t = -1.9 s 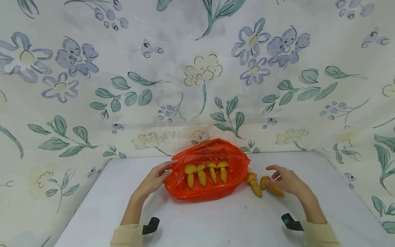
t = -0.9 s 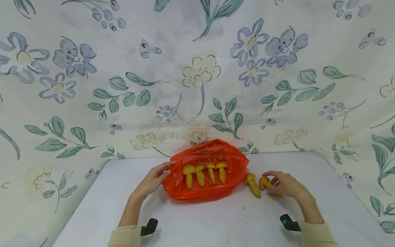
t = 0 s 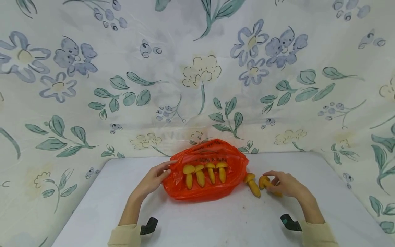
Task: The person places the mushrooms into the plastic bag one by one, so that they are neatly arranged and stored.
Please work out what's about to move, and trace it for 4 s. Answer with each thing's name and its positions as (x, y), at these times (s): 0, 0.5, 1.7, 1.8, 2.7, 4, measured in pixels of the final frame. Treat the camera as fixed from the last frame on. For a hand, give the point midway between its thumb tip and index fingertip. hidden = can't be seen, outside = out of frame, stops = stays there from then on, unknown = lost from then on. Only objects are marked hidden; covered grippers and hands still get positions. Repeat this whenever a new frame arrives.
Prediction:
yellow mushroom: (270, 185) (270, 182) (274, 172) (273, 171) (264, 171) (255, 162)
right hand: (254, 182) (256, 179) (260, 167) (260, 166) (251, 165) (242, 156)

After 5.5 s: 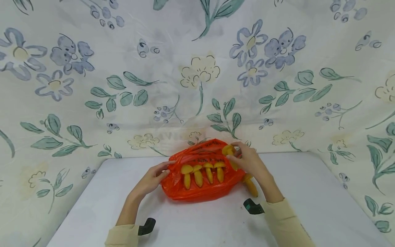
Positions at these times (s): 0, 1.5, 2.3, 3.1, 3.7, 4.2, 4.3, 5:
yellow mushroom: (231, 156) (214, 165) (213, 168) stops
right hand: (219, 151) (203, 158) (203, 162) (205, 159) (214, 158) (226, 159) (229, 160) (239, 164)

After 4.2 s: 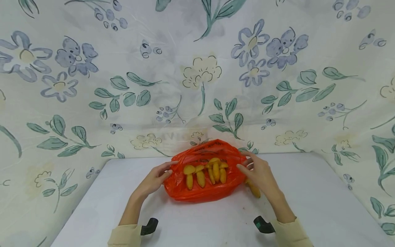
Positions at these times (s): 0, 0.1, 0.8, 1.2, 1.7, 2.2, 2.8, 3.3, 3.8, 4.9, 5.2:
yellow mushroom: (253, 187) (253, 187) (253, 187) (253, 187) (253, 187) (253, 185) (254, 185) (254, 184) (256, 184) (261, 175) (262, 173)
right hand: (229, 159) (231, 160) (242, 164) (244, 169) (242, 176) (239, 179) (239, 179) (240, 178) (241, 178) (248, 169) (248, 167)

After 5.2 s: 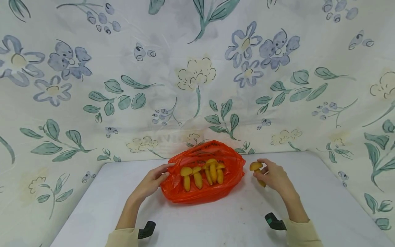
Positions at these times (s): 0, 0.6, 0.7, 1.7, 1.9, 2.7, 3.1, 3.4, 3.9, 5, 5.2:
yellow mushroom: (258, 173) (257, 171) (256, 171) (248, 169) (246, 168) (234, 160) (222, 162) (215, 164) (204, 169) (197, 173) (197, 173)
right hand: (245, 168) (244, 166) (243, 166) (235, 163) (233, 162) (221, 154) (210, 156) (202, 159) (192, 163) (186, 168) (186, 168)

